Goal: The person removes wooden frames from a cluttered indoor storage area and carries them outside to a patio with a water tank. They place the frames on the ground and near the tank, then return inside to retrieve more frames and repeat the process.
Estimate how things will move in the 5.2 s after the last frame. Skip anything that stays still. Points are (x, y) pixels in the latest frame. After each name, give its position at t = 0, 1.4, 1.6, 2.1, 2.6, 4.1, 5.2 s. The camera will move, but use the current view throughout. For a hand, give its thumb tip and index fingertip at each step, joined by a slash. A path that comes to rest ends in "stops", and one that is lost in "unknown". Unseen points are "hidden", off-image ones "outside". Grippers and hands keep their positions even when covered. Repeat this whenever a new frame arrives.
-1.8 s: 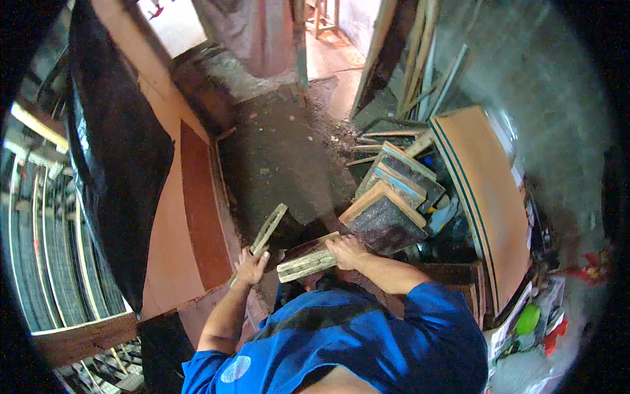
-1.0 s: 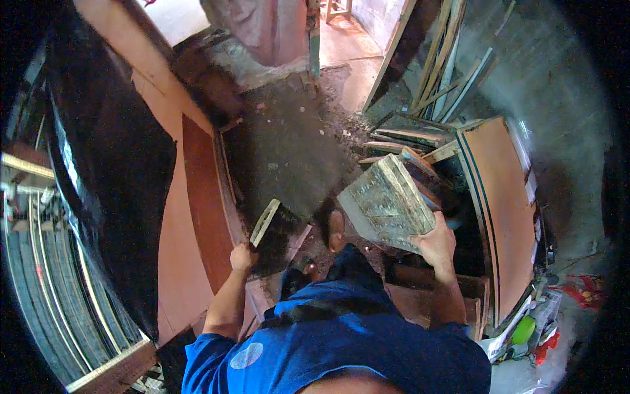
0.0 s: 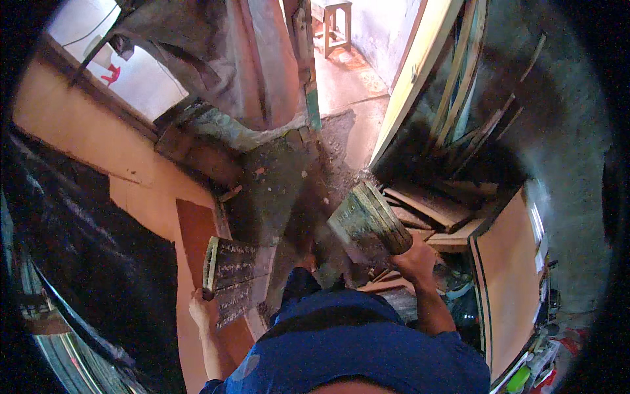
pair of weathered wooden frame boards: (368, 225) (365, 81) (366, 68) (371, 55) (385, 60) (385, 35) outside
single weathered wooden frame board: (239, 279) (268, 126) (274, 106) (298, 78) (320, 61) (332, 30) (301, 21)
left hand: (211, 298)/(205, 294) (225, 137)/(226, 125) (240, 114)/(243, 102) (274, 87)/(276, 81) (299, 68)/(302, 61) (327, 35)/(324, 32) (297, 20)/(290, 20)
right hand: (393, 254)/(409, 237) (379, 100)/(395, 93) (379, 83)/(396, 78) (389, 58)/(405, 56) (399, 65)/(413, 62) (395, 36)/(404, 34) (340, 1)/outside

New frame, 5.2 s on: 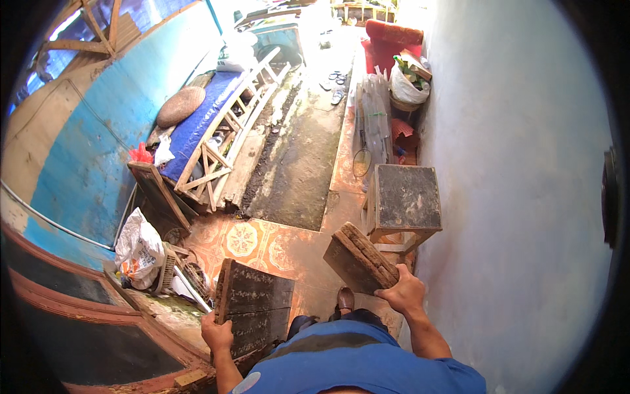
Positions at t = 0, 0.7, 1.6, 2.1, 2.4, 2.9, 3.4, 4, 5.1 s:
pair of weathered wooden frame boards: (360, 259) (333, 183) (320, 99) (319, 79) (321, 69) (321, 53) (323, 44) (330, 34) (336, 19)
single weathered wooden frame board: (253, 307) (243, 252) (229, 157) (242, 117) (256, 97) (263, 72) (270, 59) (284, 46) (303, 27)
left hand: (228, 323)/(220, 314) (219, 266)/(211, 261) (210, 167)/(202, 163) (222, 120)/(215, 117) (237, 99)/(232, 97) (252, 77)/(249, 74) (259, 60)/(254, 58) (271, 45)/(269, 43) (295, 27)/(293, 25)
right hand: (378, 292)/(397, 271) (353, 205)/(368, 185) (333, 106)/(345, 97) (327, 85)/(336, 79) (329, 72)/(339, 68) (328, 52)/(339, 48) (329, 44)/(337, 42) (332, 37)/(340, 35) (341, 19)/(348, 17)

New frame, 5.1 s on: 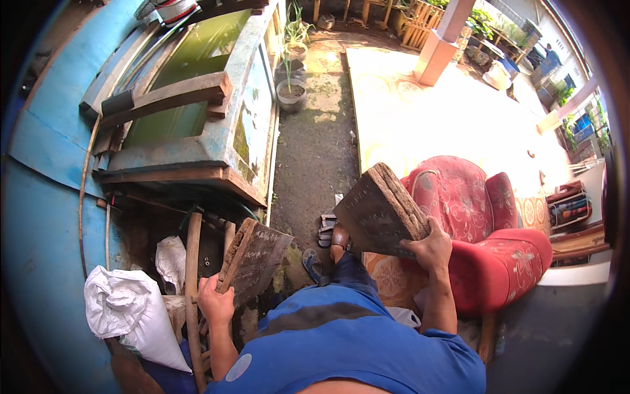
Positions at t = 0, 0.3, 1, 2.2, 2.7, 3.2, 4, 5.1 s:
pair of weathered wooden frame boards: (380, 212) (375, 164) (319, 94) (284, 85) (284, 89) (277, 85) (277, 82) (275, 80)
single weathered wooden frame board: (254, 260) (262, 224) (264, 160) (279, 109) (281, 104) (277, 106) (273, 99) (278, 103)
left hand: (231, 290)/(220, 276) (228, 252)/(216, 236) (250, 187)/(246, 177) (274, 125)/(263, 119) (282, 119)/(270, 112) (281, 118)/(269, 113) (271, 114)/(261, 110) (272, 117)/(263, 113)
right hand: (405, 243)/(427, 220) (398, 187)/(412, 167) (341, 90)/(342, 77) (291, 64)/(284, 64) (293, 67)/(276, 70) (273, 64)/(258, 67) (295, 65)/(280, 58) (326, 80)/(321, 76)

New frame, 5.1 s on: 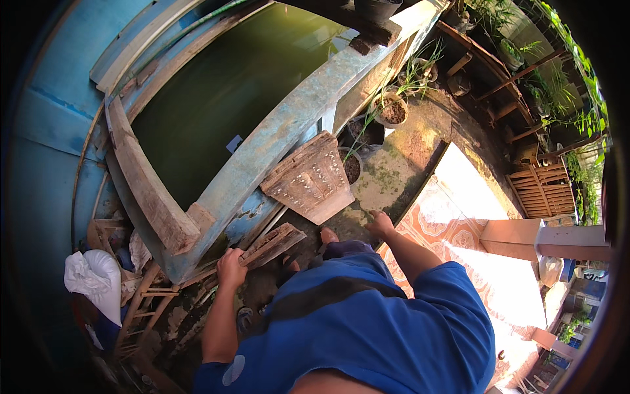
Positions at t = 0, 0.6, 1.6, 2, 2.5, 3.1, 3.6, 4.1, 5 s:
single weathered wooden frame board: (271, 246) (305, 242) (356, 211) (371, 203) (382, 205) (375, 205) (371, 197) (373, 185) (355, 165)
left hand: (245, 268)/(242, 255) (287, 258)/(286, 247) (311, 235)/(316, 218) (331, 229)/(333, 214) (348, 238)/(343, 219) (270, 258)/(264, 255) (262, 294)/(262, 296) (260, 300)/(263, 302) (255, 311)/(259, 316)
right hand: (365, 227)/(370, 209) (312, 251)/(305, 237) (365, 214)/(375, 196) (365, 210)/(361, 219) (363, 209)/(360, 211) (367, 207)/(368, 208) (361, 195)/(364, 198) (364, 185)/(367, 187) (342, 149)/(349, 152)

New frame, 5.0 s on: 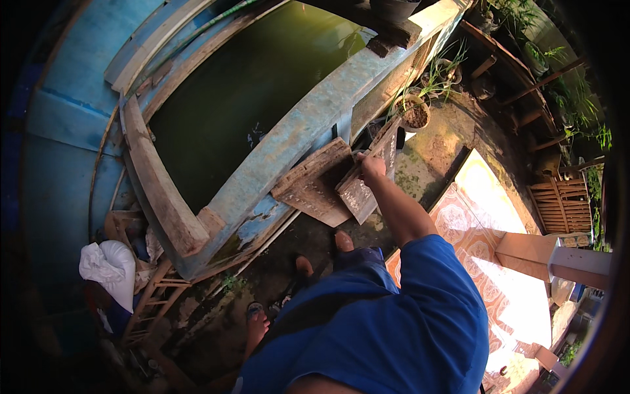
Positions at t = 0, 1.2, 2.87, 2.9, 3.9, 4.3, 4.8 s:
single weathered wooden frame board: (370, 172) (443, 201) (485, 104) (484, 102) (446, 78) (438, 77) (429, 78)
left hand: (262, 310)/(265, 315) (263, 266)/(264, 268) (335, 190)/(331, 200) (335, 192)/(331, 201) (378, 225)/(370, 229) (384, 225)/(377, 229) (389, 229)/(381, 231)
right hand: (358, 155)/(364, 159) (462, 186)/(461, 189) (486, 98)/(485, 102) (485, 96)/(484, 100) (435, 65)/(438, 70) (422, 64)/(426, 67) (411, 65)/(416, 68)

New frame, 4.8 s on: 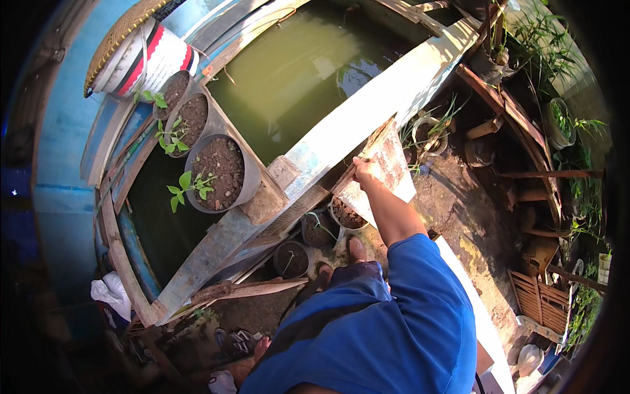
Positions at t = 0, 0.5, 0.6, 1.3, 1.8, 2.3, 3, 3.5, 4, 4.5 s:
single weathered wooden frame board: (377, 172) (376, 171) (378, 171) (405, 177) (407, 171) (416, 191) (429, 172) (399, 157) (388, 155) (390, 157)
left hand: (274, 338)/(270, 336) (275, 340)/(270, 336) (274, 339)/(269, 335) (274, 337)/(275, 332) (264, 328)/(269, 324) (268, 327)/(270, 325) (266, 325)/(266, 323) (266, 328)/(267, 328) (265, 328)/(269, 331) (267, 320)/(269, 318)
right hand: (353, 158)/(363, 157) (354, 154)/(368, 154) (358, 154)/(371, 154) (398, 170)/(399, 172) (402, 171)/(402, 171) (423, 187)/(423, 187) (426, 169)/(427, 169) (392, 145)/(394, 147) (379, 135)/(382, 138) (380, 232)/(385, 237)

